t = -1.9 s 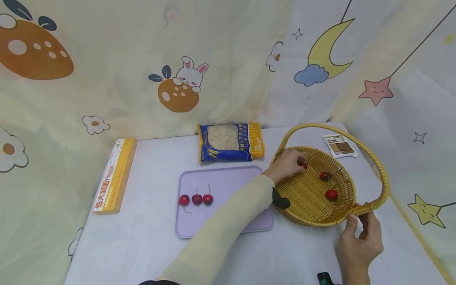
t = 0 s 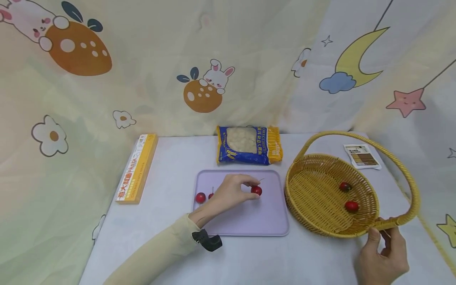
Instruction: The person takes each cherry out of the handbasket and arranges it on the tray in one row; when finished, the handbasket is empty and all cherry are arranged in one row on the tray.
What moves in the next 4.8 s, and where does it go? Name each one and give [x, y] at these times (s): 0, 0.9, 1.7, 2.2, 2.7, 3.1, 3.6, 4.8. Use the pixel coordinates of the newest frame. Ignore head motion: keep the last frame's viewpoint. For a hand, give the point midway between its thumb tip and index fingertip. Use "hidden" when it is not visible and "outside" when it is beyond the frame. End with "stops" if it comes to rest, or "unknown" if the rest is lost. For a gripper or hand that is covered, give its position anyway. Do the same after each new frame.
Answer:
red cherry: [256, 191] [238, 199] [236, 201] stops
left hand: [262, 191] [244, 200] [246, 201] [280, 196] [317, 199] [340, 196] [352, 199] [360, 209]

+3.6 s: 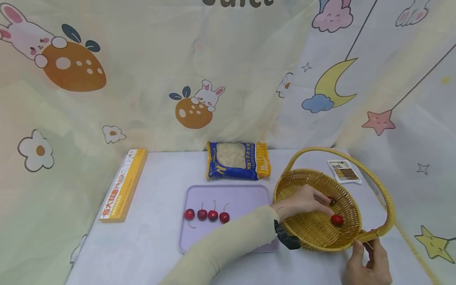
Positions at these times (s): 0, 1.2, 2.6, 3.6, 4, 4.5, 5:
red cherry: [337, 220] hidden [328, 206] [291, 202] [272, 200] [251, 210] [240, 213]
left hand: [336, 210] [344, 220] [333, 207] [296, 201] [277, 201] [255, 210] [245, 214]

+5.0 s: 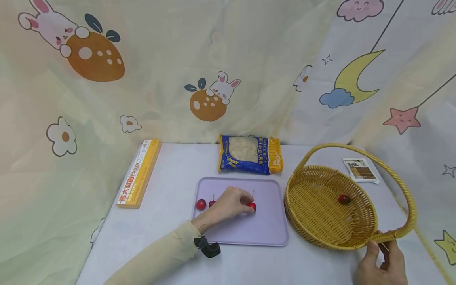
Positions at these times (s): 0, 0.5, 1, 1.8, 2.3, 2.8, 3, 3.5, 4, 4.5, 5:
left hand: [256, 208] [254, 210] [257, 203] [305, 198] [332, 196] [341, 192] [344, 192] [351, 195] [354, 200] [353, 200] [346, 196]

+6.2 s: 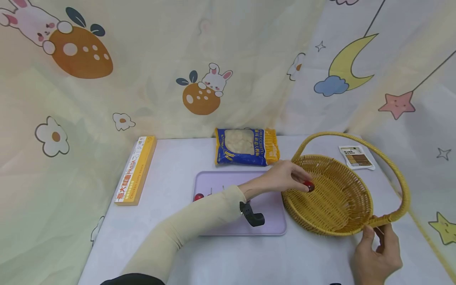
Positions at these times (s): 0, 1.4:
dark red cherry: [309, 186] [264, 197]
left hand: [313, 186] [269, 198]

